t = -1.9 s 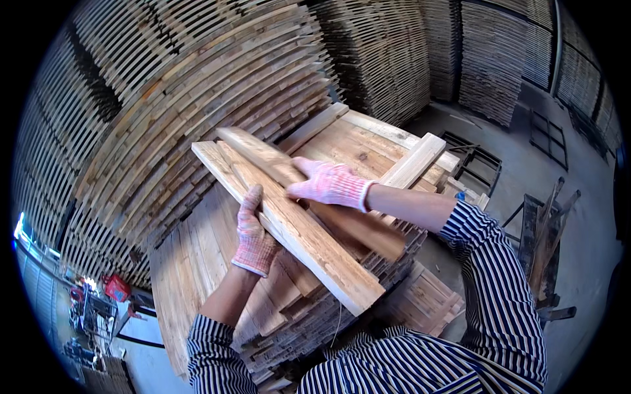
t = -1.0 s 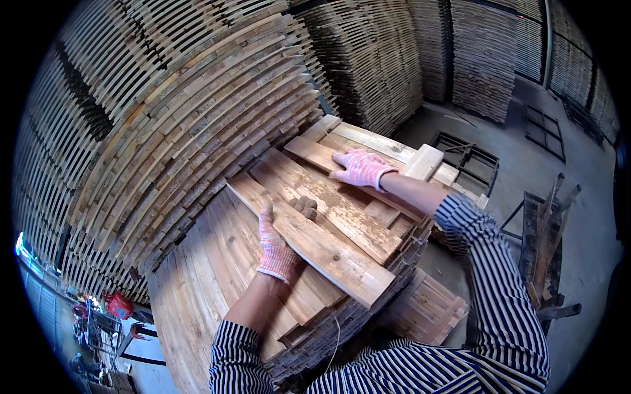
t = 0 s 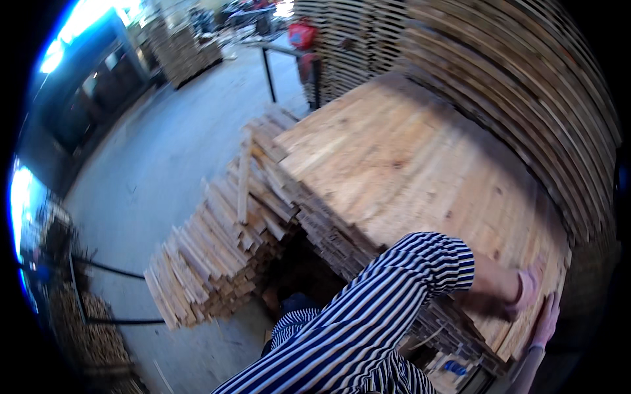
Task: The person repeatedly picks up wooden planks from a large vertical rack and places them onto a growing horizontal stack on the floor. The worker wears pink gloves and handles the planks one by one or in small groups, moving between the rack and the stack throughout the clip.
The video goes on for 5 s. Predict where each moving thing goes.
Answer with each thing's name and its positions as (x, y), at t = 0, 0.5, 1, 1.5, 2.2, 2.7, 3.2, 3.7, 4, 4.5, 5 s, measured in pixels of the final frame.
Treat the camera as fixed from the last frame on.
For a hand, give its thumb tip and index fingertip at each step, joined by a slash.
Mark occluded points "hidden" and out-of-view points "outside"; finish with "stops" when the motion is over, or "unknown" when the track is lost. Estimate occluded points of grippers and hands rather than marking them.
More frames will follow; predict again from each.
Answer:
bundle of wooden planks: hidden (218, 213) (218, 213) (218, 213) (221, 222) (224, 225) (224, 219) (198, 67) outside (504, 238) (515, 274)
wooden plank: hidden hidden hidden hidden hidden hidden hidden hidden hidden (559, 296) (541, 313)
knotted wooden plank: hidden (223, 174) (245, 174) (232, 181) hidden hidden hidden hidden hidden hidden hidden
left hand: (510, 315)/(529, 285) (257, 246)/(254, 241) (247, 210)/(234, 208) (235, 206)/(225, 206) (226, 224)/(214, 232) (227, 235)/(235, 236) (224, 232)/(230, 230) (146, 79)/(177, 59) (316, 21)/(348, 17) (554, 192)/(546, 201) (552, 237)/(549, 244)
right hand: (547, 304)/(553, 294) (542, 315)/(554, 305) (306, 293)/(312, 287) (308, 283)/(315, 281) (246, 251)/(256, 256) (227, 241)/(235, 238) (233, 263)/(255, 237) (204, 176)/(248, 103) (344, 125)/(421, 58) (552, 292)/(568, 276) (558, 281)/(554, 276)

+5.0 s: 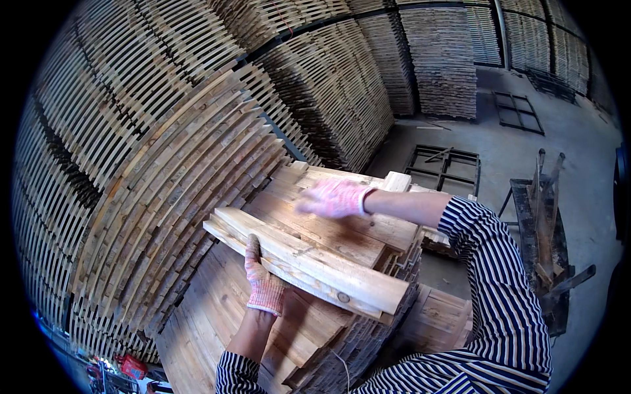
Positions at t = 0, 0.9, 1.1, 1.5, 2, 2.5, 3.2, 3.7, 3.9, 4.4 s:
knotted wooden plank: hidden hidden hidden (225, 303) (243, 364) (243, 386) (221, 393) stops
knotted wooden plank: hidden hidden hidden (422, 272) (391, 289) (306, 283) (301, 317) stops
left hand: (253, 237)/(268, 226) (267, 233)/(301, 226) (247, 228)/(273, 219) (221, 279)/(242, 290) (244, 389)/(216, 366) outside/(215, 387) outside outside outside outside
right hand: (298, 210)/(305, 200) (324, 172)/(328, 165) (254, 254)/(263, 221) (440, 222)/(443, 203) (396, 258)/(428, 234) (367, 259)/(324, 246) (310, 207)/(302, 197) (392, 372)/(391, 361) outside/(379, 392) outside

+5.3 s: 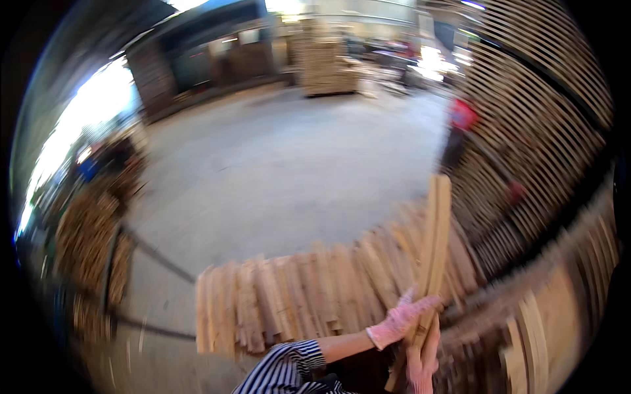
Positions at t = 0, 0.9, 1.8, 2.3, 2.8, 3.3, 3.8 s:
wooden plank: (426, 271) (575, 296) (581, 320) (586, 313) stops
left hand: (432, 295)/(434, 284) (564, 309)/(579, 281) (572, 321)/(581, 301) (563, 283)/(571, 245) (281, 363)/(270, 358) (307, 379)/(298, 378) (339, 315)/(315, 308)

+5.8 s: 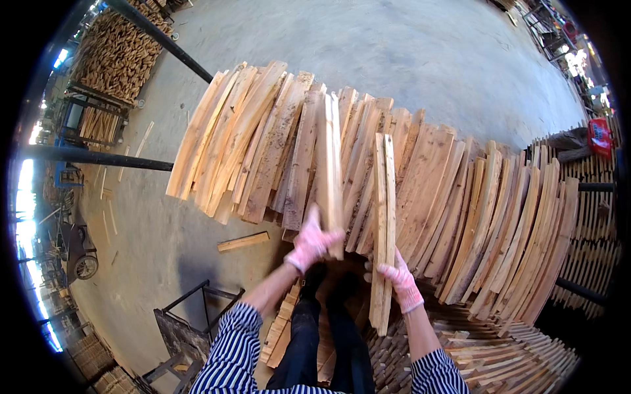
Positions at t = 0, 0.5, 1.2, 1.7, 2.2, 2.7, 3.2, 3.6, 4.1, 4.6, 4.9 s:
bundle of wooden planks: (383, 231) (391, 296) hidden hidden hidden hidden hidden hidden hidden hidden hidden
reddish wooden plank: (328, 177) (329, 268) hidden hidden hidden hidden hidden hidden hidden hidden hidden
left hand: (343, 237)/(313, 207) (347, 299)/(341, 266) unknown
right hand: (376, 266)/(382, 240) (359, 328)/(373, 285) unknown

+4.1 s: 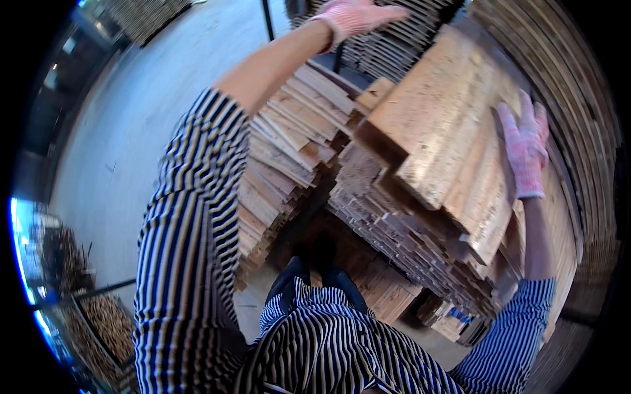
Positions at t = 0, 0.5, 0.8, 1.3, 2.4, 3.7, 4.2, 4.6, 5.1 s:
large bundle of wooden planks: hidden (229, 206) (229, 206) (223, 209) (206, 209) (197, 235) (193, 184) (248, 89) (533, 190)
left hand: (413, 27)/(385, 3) (249, 284)/(243, 279) (270, 284)/(273, 290) (259, 250)/(273, 241) (226, 233)/(239, 235) (241, 252)/(246, 240) (203, 219)/(203, 188) (194, 168)/(208, 141) (546, 112)/(541, 120)
right hand: (509, 115)/(529, 100) (335, 241)/(331, 218) (290, 247)/(291, 243) (271, 222)/(272, 233) (260, 205)/(253, 218) (244, 228)/(241, 214) (250, 219)/(246, 189) (271, 197)/(308, 129) (566, 237)/(552, 200)

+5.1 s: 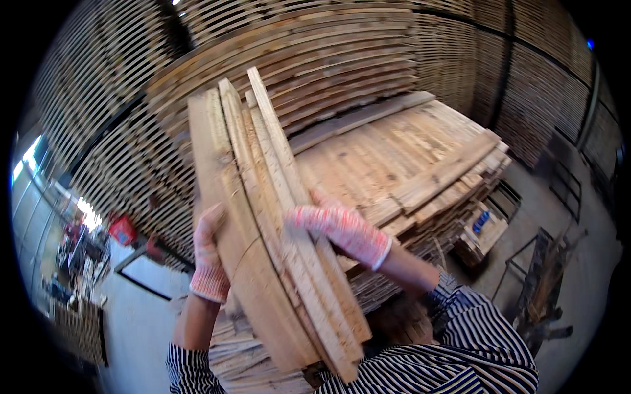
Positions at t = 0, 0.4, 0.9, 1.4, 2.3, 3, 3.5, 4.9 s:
large bundle of wooden planks: (271, 227) (398, 166) (257, 233) (254, 241) (266, 244) (268, 244) (259, 250) (314, 207)
wooden plank: hidden hidden (394, 160) (398, 160) (388, 161) (341, 194) (335, 204) hidden
wooden plank: hidden hidden hidden (295, 211) (322, 205) (322, 205) (322, 205) hidden
wooden plank: hidden hidden hidden hidden hidden (399, 152) (391, 168) hidden
left hand: (211, 212)/(226, 206) (358, 131)/(368, 137) (209, 179)/(269, 184) (200, 207)/(232, 204) (239, 197)/(271, 204) (239, 198)/(273, 208) (233, 199)/(268, 210) (261, 157)/(299, 161)
right hand: (290, 216)/(288, 202) (405, 134)/(421, 125) (380, 136)/(383, 113) (264, 204)/(277, 182) (364, 153)/(368, 138) (320, 183)/(328, 165) (350, 156)/(362, 145) (314, 160)/(318, 141)

